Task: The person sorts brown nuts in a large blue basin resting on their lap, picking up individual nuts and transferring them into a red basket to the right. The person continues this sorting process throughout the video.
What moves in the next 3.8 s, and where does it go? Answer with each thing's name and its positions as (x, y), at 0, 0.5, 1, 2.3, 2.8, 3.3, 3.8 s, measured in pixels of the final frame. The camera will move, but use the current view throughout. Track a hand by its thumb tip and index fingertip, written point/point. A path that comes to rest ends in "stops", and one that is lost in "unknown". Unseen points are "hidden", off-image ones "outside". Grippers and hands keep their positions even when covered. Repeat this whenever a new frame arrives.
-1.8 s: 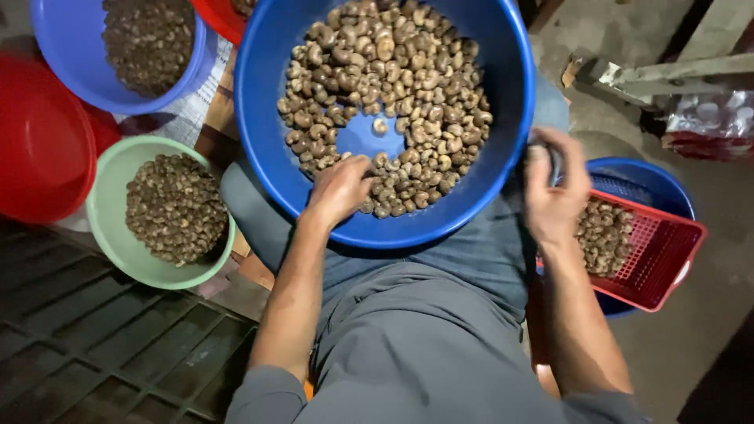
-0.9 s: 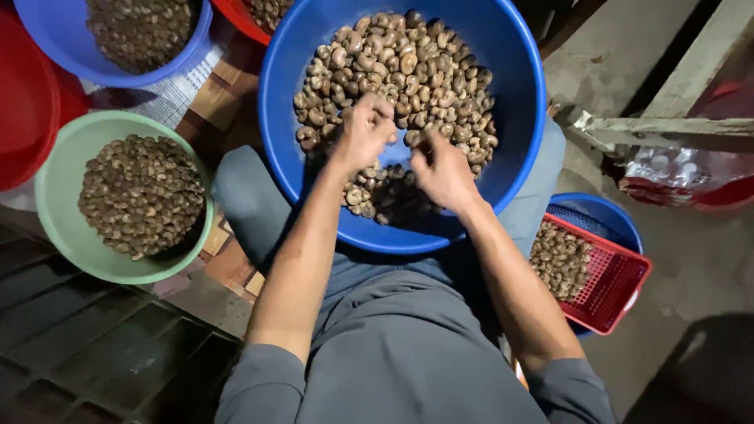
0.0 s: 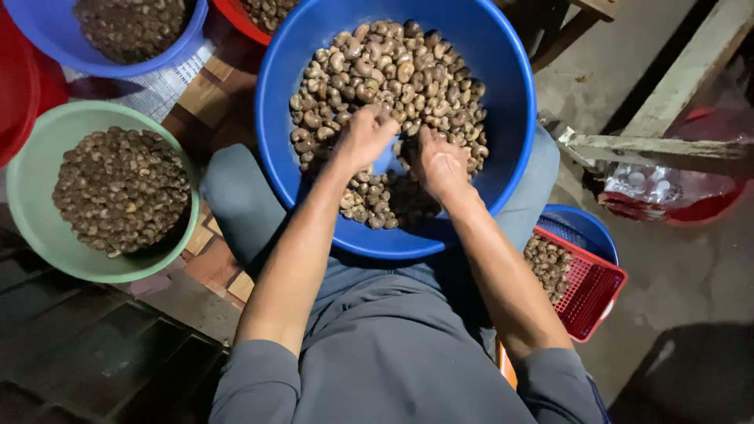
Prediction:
left hand: (395, 128)/(389, 134) (399, 145)/(400, 138) (394, 153)/(387, 139) (398, 133)/(391, 131) (378, 93)/(395, 94) (383, 130)/(385, 123) (385, 141)/(383, 128)
right hand: (427, 152)/(424, 137) (490, 106)/(465, 109) (414, 153)/(419, 133) (420, 165)/(423, 155) (405, 155)/(407, 151) (402, 158)/(409, 145) (415, 161)/(417, 154)

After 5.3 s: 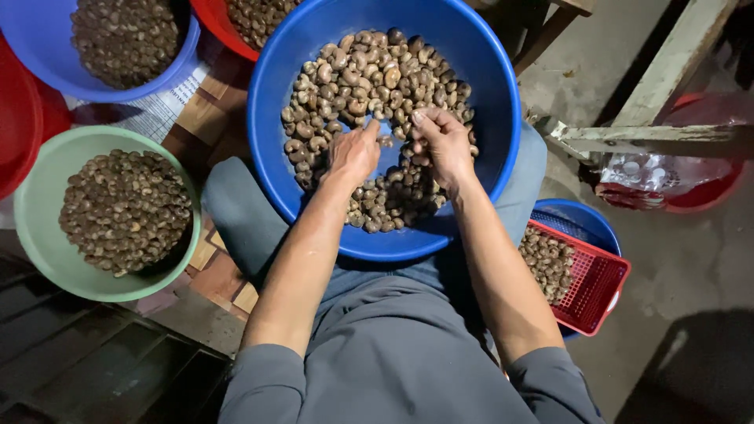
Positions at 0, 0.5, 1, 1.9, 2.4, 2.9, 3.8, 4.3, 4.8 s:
handful of brown nuts: (424, 139) (428, 135) (433, 131) (395, 146) (396, 123) (509, 154) hidden hidden hidden
left hand: (376, 144)/(378, 128) (384, 128)/(383, 119) (377, 119)/(373, 113) (386, 121)/(389, 110) (413, 136)/(417, 122) (393, 140)/(397, 131) (379, 152)/(380, 146) (374, 146)/(376, 144) (385, 161)/(390, 156)
right hand: (415, 114)/(418, 117) (409, 151)/(408, 140) (450, 95)/(424, 99) (388, 120)/(390, 134) (411, 96)/(380, 109) (535, 113)/(509, 120) (579, 205)/(586, 201) (411, 175)/(405, 164) (424, 136)/(421, 133)

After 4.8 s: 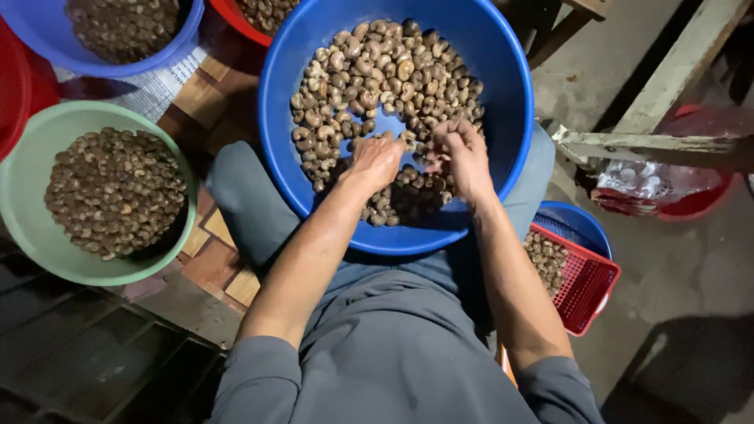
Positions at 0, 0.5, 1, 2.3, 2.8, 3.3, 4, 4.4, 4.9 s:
handful of brown nuts: (441, 151) (438, 142) (434, 132) hidden hidden hidden hidden (410, 148) (401, 146)
left hand: (393, 157)/(398, 152) (380, 109)/(383, 121) (378, 148)/(377, 143) (371, 159)/(370, 144) (368, 158)/(366, 142) (387, 134)/(379, 138) (372, 132)/(365, 127) (387, 125)/(378, 122) (381, 102)/(399, 104)
right hand: (439, 133)/(436, 131) (408, 165)/(409, 140) (446, 107)/(432, 108) (404, 132)/(407, 146) (385, 153)/(390, 152) (408, 123)/(409, 145) (384, 174)/(394, 158) (405, 138)/(402, 143) (409, 112)/(393, 123)

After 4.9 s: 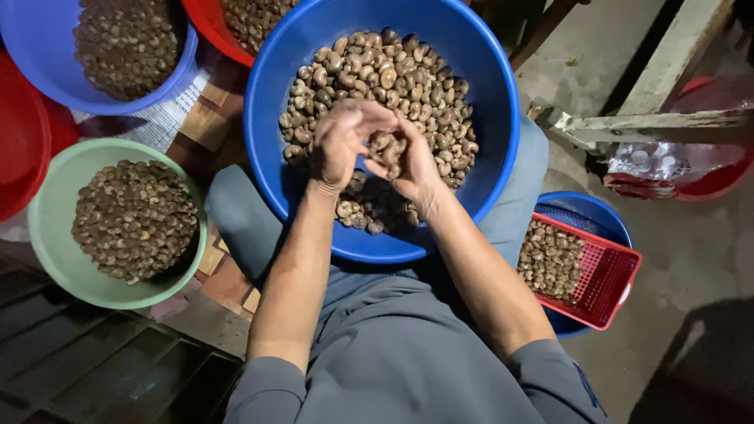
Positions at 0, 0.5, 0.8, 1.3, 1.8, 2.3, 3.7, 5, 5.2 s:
handful of brown nuts: (388, 150) (513, 169) (593, 238) (574, 273) hidden hidden hidden hidden hidden
left hand: (360, 108)/(379, 108) (371, 104)/(367, 94) (418, 96)/(397, 64) (388, 157)/(385, 146) (354, 139)/(352, 140) (354, 136)/(360, 129) (350, 159)/(340, 149) (354, 137)/(352, 144) (366, 154)/(360, 152)
right hand: (392, 115)/(379, 127) (528, 139)/(508, 142) (614, 223)/(600, 217) (599, 250)/(591, 253) (492, 138)/(491, 125) (376, 148)/(376, 134) (396, 115)/(391, 113) (411, 106)/(400, 119) (399, 110)/(404, 128)

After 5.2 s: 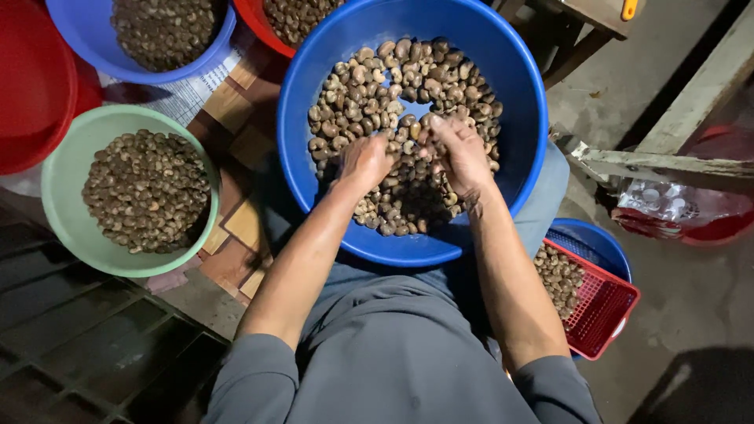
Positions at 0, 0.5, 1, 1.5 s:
left hand: (391, 156)/(384, 153) (379, 99)/(385, 125) (386, 149)/(384, 141) (398, 156)/(392, 152)
right hand: (436, 117)/(437, 135) (402, 181)/(402, 152) (412, 153)/(408, 151) (413, 166)/(417, 154)

